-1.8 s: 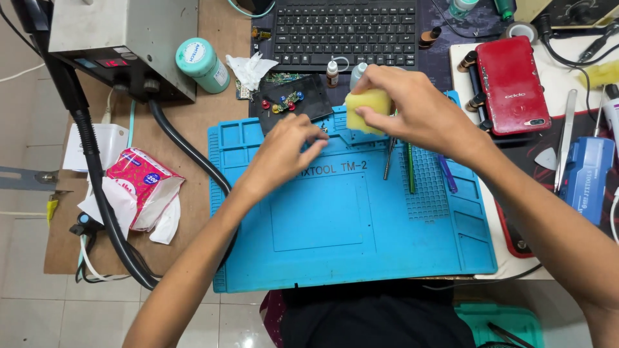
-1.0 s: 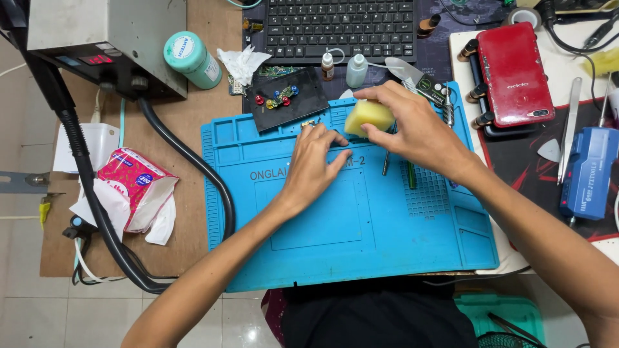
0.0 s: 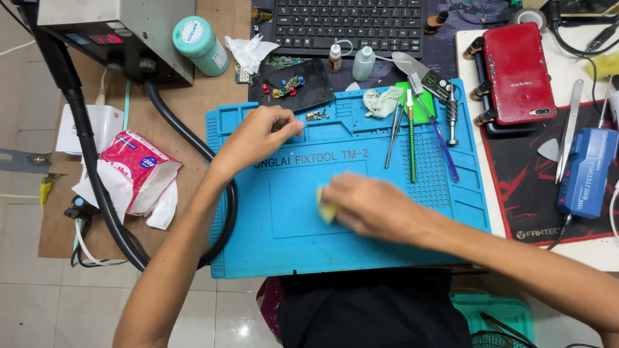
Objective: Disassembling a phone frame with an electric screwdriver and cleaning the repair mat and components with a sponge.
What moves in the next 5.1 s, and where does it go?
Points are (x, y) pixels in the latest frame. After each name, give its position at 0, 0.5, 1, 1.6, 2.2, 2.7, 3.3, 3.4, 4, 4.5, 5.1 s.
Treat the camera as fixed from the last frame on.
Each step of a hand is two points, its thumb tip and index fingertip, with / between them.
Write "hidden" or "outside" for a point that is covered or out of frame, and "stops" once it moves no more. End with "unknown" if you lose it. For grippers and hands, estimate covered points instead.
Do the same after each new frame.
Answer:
yellow sponge: (327, 206) (320, 163) (390, 172) (415, 156) (351, 206) (377, 154) (428, 86) (419, 82) (431, 83) (403, 95) (396, 86)
crumpled dirty tissue wad: (382, 102) (382, 102) (382, 102) (382, 102) (382, 102) (382, 102) (340, 153) (340, 162) stops
bunch of slim hand tools (green knife, metal pick, purple brush): (411, 135) (411, 135) (411, 135) (438, 103) (465, 145) stops
left hand: (298, 125)/(298, 138) (300, 128)/(300, 142) (369, 130)/(385, 118) (409, 112)/(420, 113) (383, 93)/(395, 93) (369, 100)/(379, 95) (342, 155)/(337, 145) (352, 129)/(338, 132) (364, 111)/(381, 117) (247, 84)/(241, 86) (284, 76)/(277, 83)
right hand: (339, 213)/(328, 205) (332, 172)/(324, 168) (390, 174)/(387, 162) (418, 158)/(413, 146) (362, 213)/(352, 196) (384, 163)/(380, 153) (423, 95)/(440, 78) (419, 88)/(429, 67) (427, 88)/(440, 65) (400, 106)/(403, 76) (400, 94)/(400, 77)

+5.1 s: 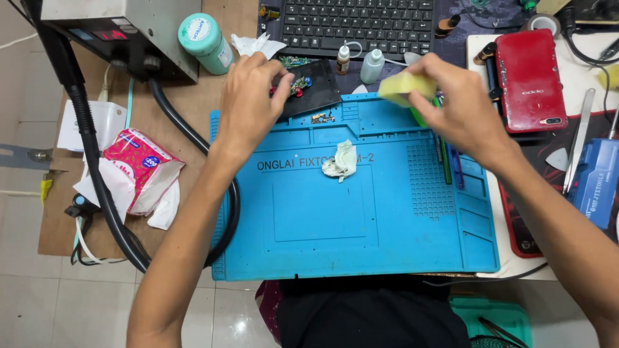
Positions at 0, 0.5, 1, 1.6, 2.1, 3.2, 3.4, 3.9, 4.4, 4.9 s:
yellow sponge: (406, 88) (375, 113) (401, 114) (462, 85) (433, 110) (444, 124) (439, 122) (440, 118) (444, 116) (446, 118)
left hand: (291, 75)/(283, 82) (343, 95)/(343, 97) (354, 103)/(355, 105) (368, 143)/(375, 138) (365, 136)/(388, 128) (360, 135)/(379, 133) (372, 153)/(389, 148) (386, 148)/(388, 138) (374, 134)/(390, 124) (386, 145)/(384, 141)
right hand: (409, 97)/(411, 79) (387, 122)/(374, 112) (402, 120)/(400, 103) (460, 86)/(473, 73) (429, 116)/(436, 93) (441, 130)/(443, 106) (437, 126)/(439, 103) (436, 126)/(438, 101) (442, 123)/(445, 97) (443, 127)/(449, 100)

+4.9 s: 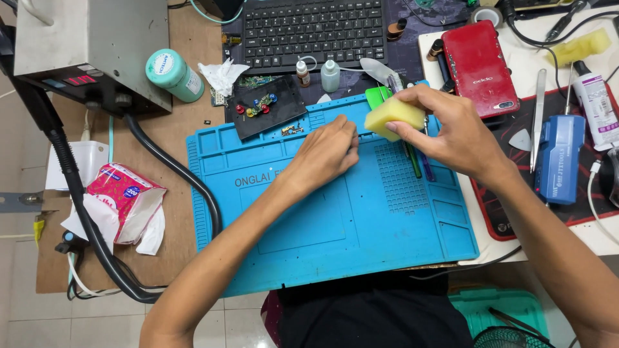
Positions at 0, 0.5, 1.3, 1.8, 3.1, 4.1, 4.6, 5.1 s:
yellow sponge: (394, 118) (375, 122) (353, 207) (319, 146) (331, 121) (304, 264) (292, 189) (237, 168)
crumpled dirty tissue wad: hidden hidden hidden hidden hidden (250, 150) (225, 154) (209, 146)
left hand: (351, 150)/(349, 146) (346, 171)/(342, 168) (297, 157)/(312, 160) (271, 144)/(282, 150) (314, 154)/(318, 149) (267, 144)/(267, 158) (242, 146)/(247, 152) (225, 141)/(229, 142)
right hand: (392, 126)/(393, 101) (373, 130)/(372, 108) (357, 210)/(352, 202) (327, 154)/(313, 140) (333, 127)/(325, 108) (305, 266)/(291, 256) (301, 200)/(295, 187) (253, 168)/(240, 161)

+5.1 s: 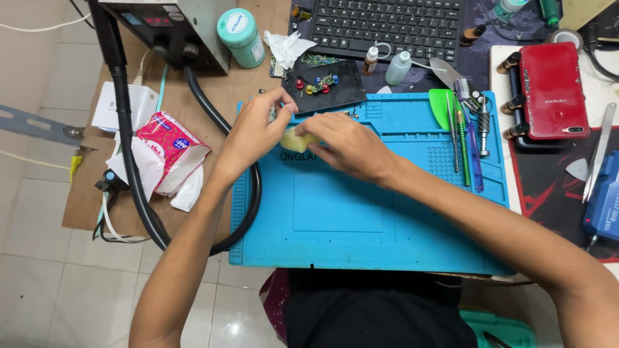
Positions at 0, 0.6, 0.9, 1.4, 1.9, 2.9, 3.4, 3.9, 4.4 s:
yellow sponge: (295, 140) (325, 135) (364, 123) (427, 107) (395, 114) hidden hidden (560, 131) (503, 135)
crumpled dirty tissue wad: (275, 112) (288, 109) (307, 115) (348, 125) (353, 118) (417, 145) (452, 148) (437, 119) (434, 125)
bunch of slim hand tools (green knife, metal pick, purple brush): (462, 140) (462, 140) (462, 140) (462, 140) (470, 133) (480, 124) (513, 124) (520, 127) (502, 141)
green plastic scraper: (441, 106) (441, 106) (441, 106) (441, 106) (441, 106) (441, 106) (489, 104) (482, 98) (493, 86)
left hand: (290, 110)/(293, 113) (310, 101)/(313, 110) (327, 109)/(330, 119) (376, 122)/(366, 132) (376, 115)/(366, 125) (451, 121)/(441, 118) (488, 114)/(487, 117) (463, 92)/(459, 117) (461, 97)/(496, 88)
right hand: (309, 144)/(300, 133) (342, 135)/(325, 130) (378, 133)/(365, 121) (424, 118)/(430, 100) (412, 125)/(402, 119) (469, 152)/(488, 149) (500, 142)/(519, 151) (573, 87)/(555, 96) (489, 128)/(483, 112)

